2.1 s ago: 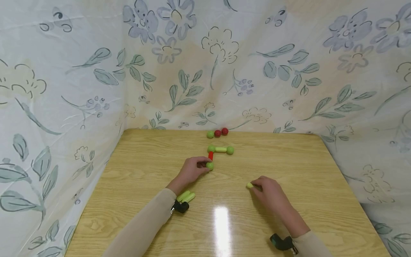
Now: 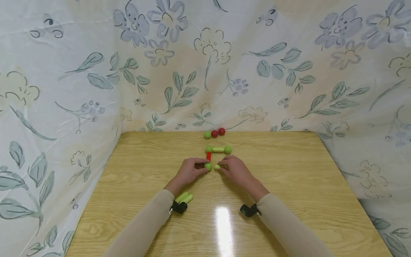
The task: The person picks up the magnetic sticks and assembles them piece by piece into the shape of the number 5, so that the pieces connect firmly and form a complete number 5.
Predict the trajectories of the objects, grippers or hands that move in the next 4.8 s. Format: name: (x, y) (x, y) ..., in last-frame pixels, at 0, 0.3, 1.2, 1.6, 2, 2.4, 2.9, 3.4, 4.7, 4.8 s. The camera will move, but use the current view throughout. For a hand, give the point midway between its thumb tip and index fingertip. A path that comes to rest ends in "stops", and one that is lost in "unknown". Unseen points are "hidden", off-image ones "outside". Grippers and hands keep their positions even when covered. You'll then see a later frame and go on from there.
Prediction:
red magnetic ball: (222, 131) (222, 131) (222, 131) (222, 131) (222, 131) (222, 131) (222, 131) (222, 131) (233, 136) (234, 137)
right hand: (220, 168) (218, 168) (218, 168) (220, 167) (223, 160) (226, 152) (228, 138) (227, 132) (232, 137) (234, 138)

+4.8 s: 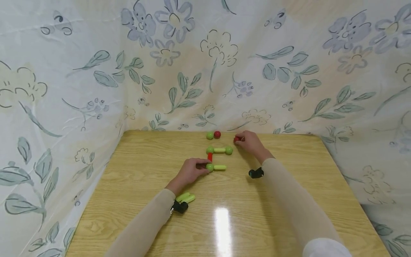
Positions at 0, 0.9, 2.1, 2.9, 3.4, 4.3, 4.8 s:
red magnetic ball: (237, 139) (237, 158) (230, 166) stops
left hand: (212, 168) (212, 168) (212, 168) (211, 167) (211, 166) (185, 192) (186, 199)
right hand: (237, 139) (237, 159) (229, 167) stops

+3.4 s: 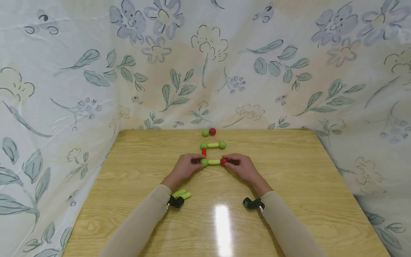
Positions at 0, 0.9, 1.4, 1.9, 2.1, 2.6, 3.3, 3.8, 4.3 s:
light green magnetic stick: (180, 193) (180, 193) (179, 194) (180, 194) (180, 192) (194, 183) (220, 177) (224, 173) (224, 172)
left hand: (206, 162) (180, 188) (181, 195) (183, 195) (181, 193) (195, 185) (221, 179) (226, 174) (226, 173)

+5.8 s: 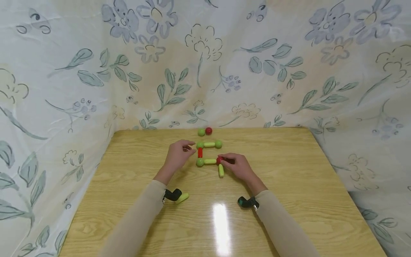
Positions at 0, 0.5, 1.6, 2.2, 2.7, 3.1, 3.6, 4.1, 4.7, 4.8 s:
green magnetic ball: (202, 132) (202, 132) (202, 132) (200, 132) (197, 133) (197, 140) (201, 150) (208, 161) (218, 177) (219, 179)
left hand: (197, 147) (197, 134) (204, 130) (201, 131) (198, 133) (199, 140) (203, 151) (209, 162) (220, 178) (221, 180)

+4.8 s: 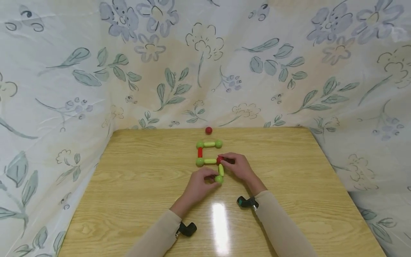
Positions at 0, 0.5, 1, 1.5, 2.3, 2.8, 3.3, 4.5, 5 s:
light green magnetic stick: (182, 198) (182, 198) (182, 198) (182, 198) (182, 198) (182, 198) (182, 197) (207, 177) (209, 178)
left hand: (222, 180) (224, 183) (224, 181) (224, 181) (209, 182) (186, 191) (185, 199) (210, 179) (213, 180)
right hand: (221, 159) (221, 159) (221, 159) (221, 159) (234, 161) (230, 175) (225, 180) stops

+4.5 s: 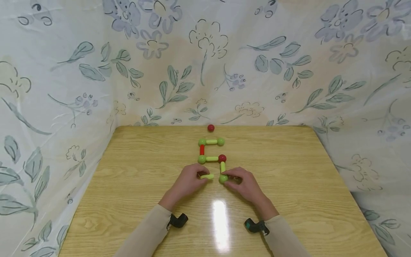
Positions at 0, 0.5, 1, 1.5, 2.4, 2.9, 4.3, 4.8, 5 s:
red magnetic ball: (211, 128) (211, 128) (211, 128) (211, 128) (211, 128) (211, 128) (200, 128) (191, 137) (192, 145)
left hand: (210, 178) (214, 179) (215, 180) (216, 180) (206, 143) (211, 130) (203, 128) (194, 137) (194, 146)

